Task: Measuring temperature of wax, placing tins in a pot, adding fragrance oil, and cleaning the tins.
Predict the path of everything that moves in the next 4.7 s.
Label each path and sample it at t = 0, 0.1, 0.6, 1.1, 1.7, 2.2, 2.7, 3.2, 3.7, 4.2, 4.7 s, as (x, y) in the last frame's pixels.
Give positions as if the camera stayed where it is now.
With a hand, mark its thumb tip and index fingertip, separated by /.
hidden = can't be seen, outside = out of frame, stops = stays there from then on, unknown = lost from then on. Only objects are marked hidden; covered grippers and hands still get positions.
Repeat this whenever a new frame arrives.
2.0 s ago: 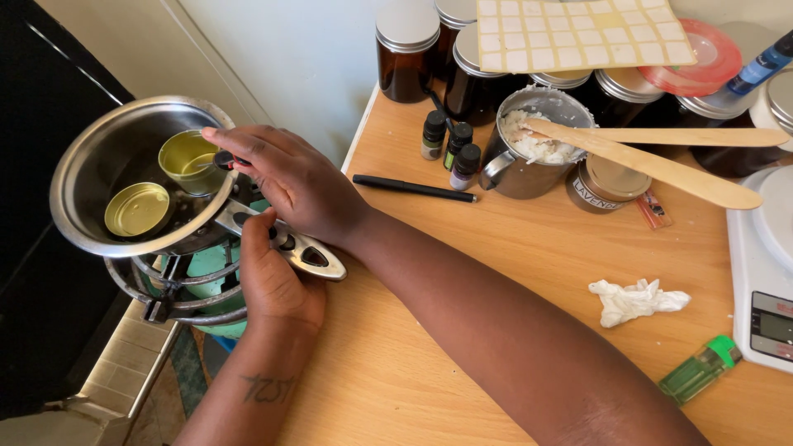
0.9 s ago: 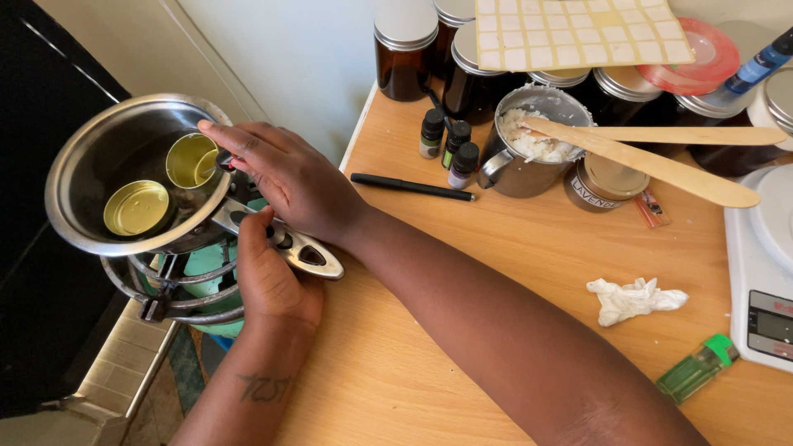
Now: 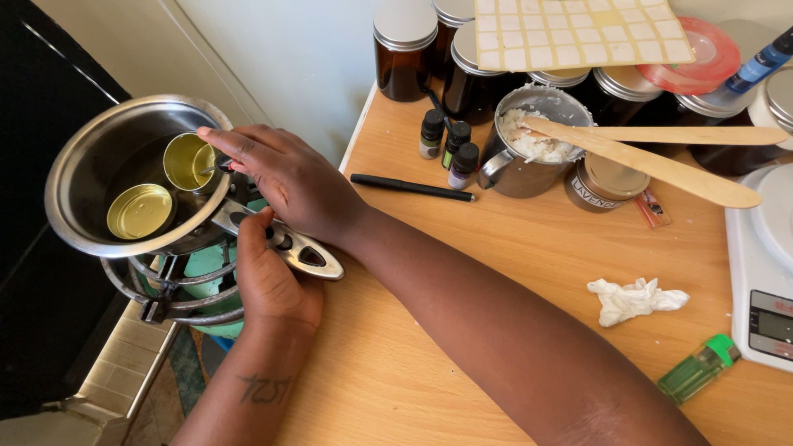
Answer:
digital probe thermometer: (229, 164) (229, 164) (228, 161) (228, 149) (247, 141) (379, 180) (511, 258) (501, 267) (501, 268) (502, 273) (497, 274)
shallow gold tin lid: (140, 212) (140, 212) (140, 212) (140, 212) (140, 212) (140, 212) (140, 212) (140, 212) (140, 212) (140, 212) (144, 230)
left hand: (268, 208)/(280, 208) (267, 209)/(280, 209) (267, 206)/(279, 211) (263, 199)/(279, 206) (115, 231)/(108, 218) (124, 196)/(119, 190) (161, 196)/(157, 194) (178, 193)/(169, 197) (166, 183)/(160, 187) (192, 200)/(170, 215) (195, 212)/(146, 203)
right hand: (232, 164)/(198, 130) (233, 166)/(200, 131) (233, 166)/(201, 133) (235, 158)/(207, 127) (263, 149)/(247, 110) (416, 193)/(420, 171) (549, 278)/(546, 260) (527, 286)/(525, 268) (527, 286)/(523, 272) stops

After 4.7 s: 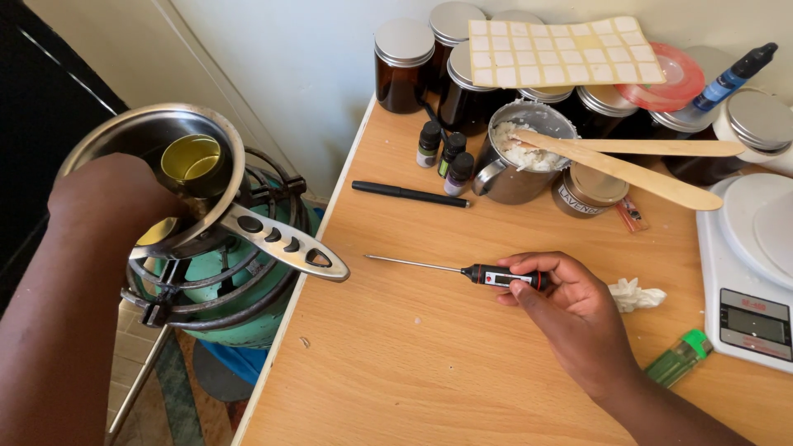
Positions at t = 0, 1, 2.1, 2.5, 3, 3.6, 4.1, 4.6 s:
digital probe thermometer: (489, 275) (484, 281) (466, 262) stops
shallow gold tin lid: (154, 230) (141, 148) (582, 290) (589, 293) (579, 289) (580, 293) (582, 293) (590, 288)
crumpled white tissue: (634, 295) (634, 295) (671, 293) (645, 274) (569, 274) (585, 279) (582, 270) (594, 310)
left hand: (198, 216)/(149, 206) (133, 169)/(116, 198) (536, 319)/(547, 327) (583, 326)/(560, 235) (570, 317)/(561, 258) (576, 321)/(570, 258) (575, 319)/(572, 261) (575, 320)/(570, 221)
right hand: (516, 288)/(512, 274) (496, 304)/(499, 277) (665, 282)/(651, 267) (632, 289)/(624, 252) (580, 291)/(567, 290) (595, 301)/(579, 313) (601, 302)/(582, 298) (601, 319)/(582, 336)

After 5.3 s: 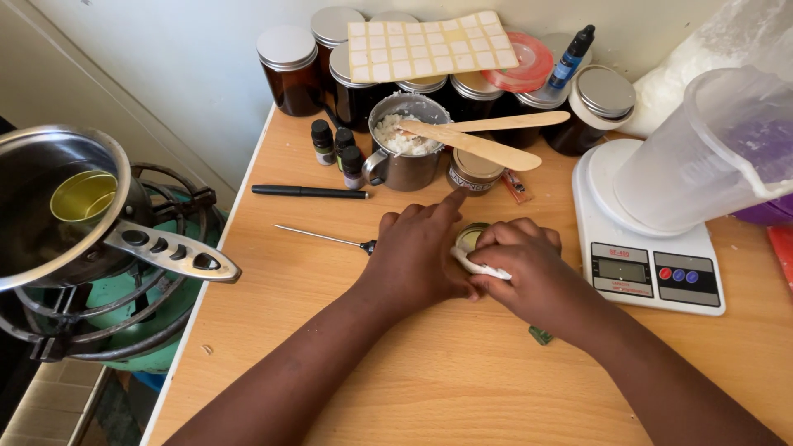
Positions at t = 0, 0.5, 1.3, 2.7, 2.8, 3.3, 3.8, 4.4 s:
shallow gold tin lid: (472, 245) (482, 256) (471, 259) (469, 253) (472, 253) (469, 253) (496, 252) (479, 266)
crumpled white tissue: (481, 265) (483, 244) (482, 236) (484, 239) (487, 248) (482, 249) (511, 240) (493, 261)
left hand: (473, 293)/(466, 189) (497, 293)/(478, 196) (477, 286)/(474, 198) (473, 284)/(471, 208) (474, 285)/(469, 208) (476, 278)/(468, 203) (468, 270)/(468, 208) (487, 295)/(482, 208)
right hand: (477, 283)/(475, 276) (494, 246)/(486, 238) (505, 260)/(492, 265) (488, 275)/(500, 275) (489, 275)/(504, 277) (499, 273)/(486, 293) (518, 261)/(518, 270) (510, 258)/(479, 238)

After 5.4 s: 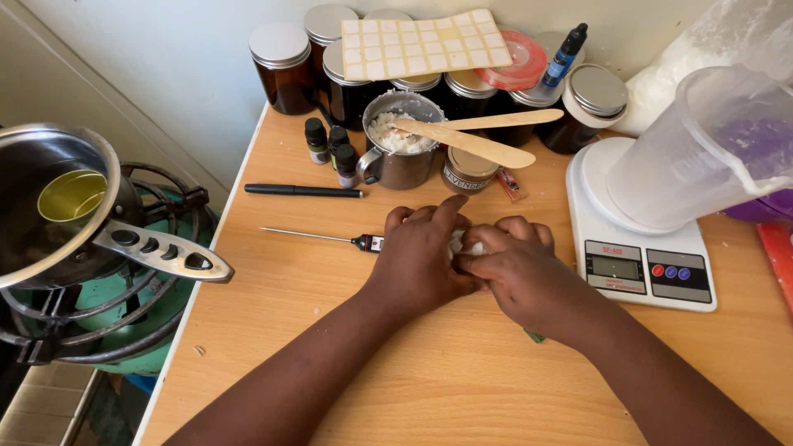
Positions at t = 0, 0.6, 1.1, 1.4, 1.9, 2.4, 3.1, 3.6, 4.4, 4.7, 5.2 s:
crumpled white tissue: (465, 245) (480, 275) (484, 251) (481, 270) (480, 253) (474, 243) (466, 247) (479, 270) (475, 264) (466, 241) (489, 221)
left hand: (477, 279)/(465, 198) (470, 265)/(462, 205) (480, 277)/(464, 211) stops
right hand: (483, 279)/(483, 289) (487, 270)/(479, 286) (487, 259)/(500, 266) (492, 269)/(471, 279) (509, 257)/(501, 262) (502, 263)/(489, 269) (494, 271)/(479, 278) (505, 277)/(498, 283) (500, 272)/(502, 284) (479, 253)/(486, 273) (512, 206)/(501, 216)

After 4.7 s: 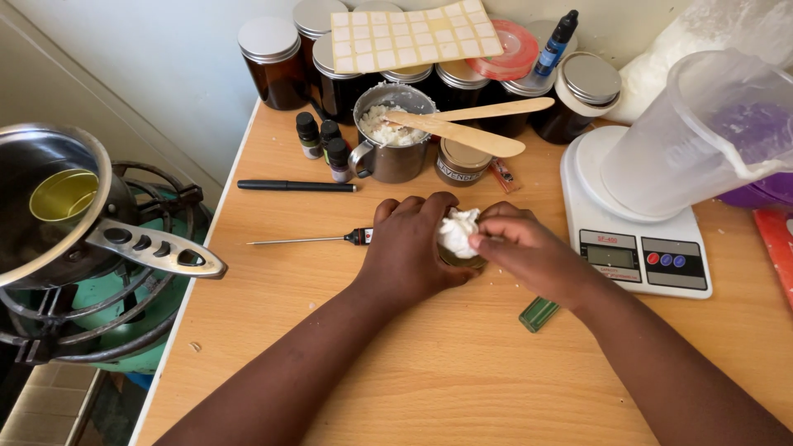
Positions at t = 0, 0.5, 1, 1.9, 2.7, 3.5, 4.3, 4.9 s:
crumpled white tissue: (460, 233) (482, 212) (484, 223) (477, 208) (469, 208) (478, 229) (513, 197) (484, 220)
left hand: (467, 270)/(454, 205) (470, 273)/(452, 206) (495, 250)/(465, 191) (463, 224)/(466, 198) (467, 209)/(462, 195) (475, 280)/(456, 207) (474, 275)/(457, 211) (463, 264)/(468, 198)
right hand: (473, 245)/(480, 265) (505, 197)/(494, 207) (500, 212)/(494, 202) (501, 207)/(494, 190) (481, 233)/(481, 192) (486, 236)/(476, 222) (518, 196)/(526, 175) (485, 228)/(491, 222)

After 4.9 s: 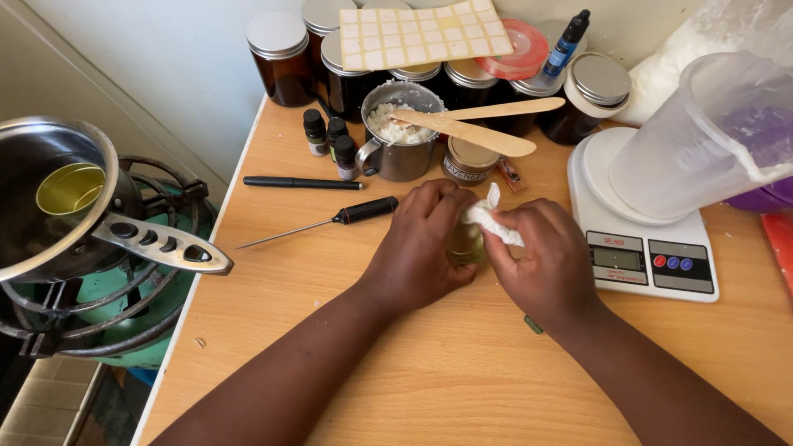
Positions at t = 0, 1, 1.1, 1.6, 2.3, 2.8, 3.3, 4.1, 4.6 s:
shallow gold tin lid: (466, 239) (475, 236) (478, 237) (457, 212) (443, 207) (440, 203) (446, 204) (459, 216) (489, 263)
crumpled white tissue: (491, 219) (469, 250) (490, 260) (505, 240) (516, 289) (512, 303) (505, 311) (742, 246) (758, 252)
left hand: (468, 262)/(475, 196) (466, 231)/(482, 199) (455, 225)/(483, 199) (442, 218)/(447, 174) (438, 216)/(429, 164) (441, 219)/(430, 165) (441, 218)/(430, 166) (440, 225)/(434, 174) (467, 286)/(470, 213)
right hand: (492, 227)/(498, 221) (481, 242)/(465, 248) (502, 244)/(481, 249) (504, 243)/(495, 228) (531, 273)/(503, 280) (519, 307)/(485, 291) (492, 285)/(484, 292) (721, 236)/(723, 230) unknown

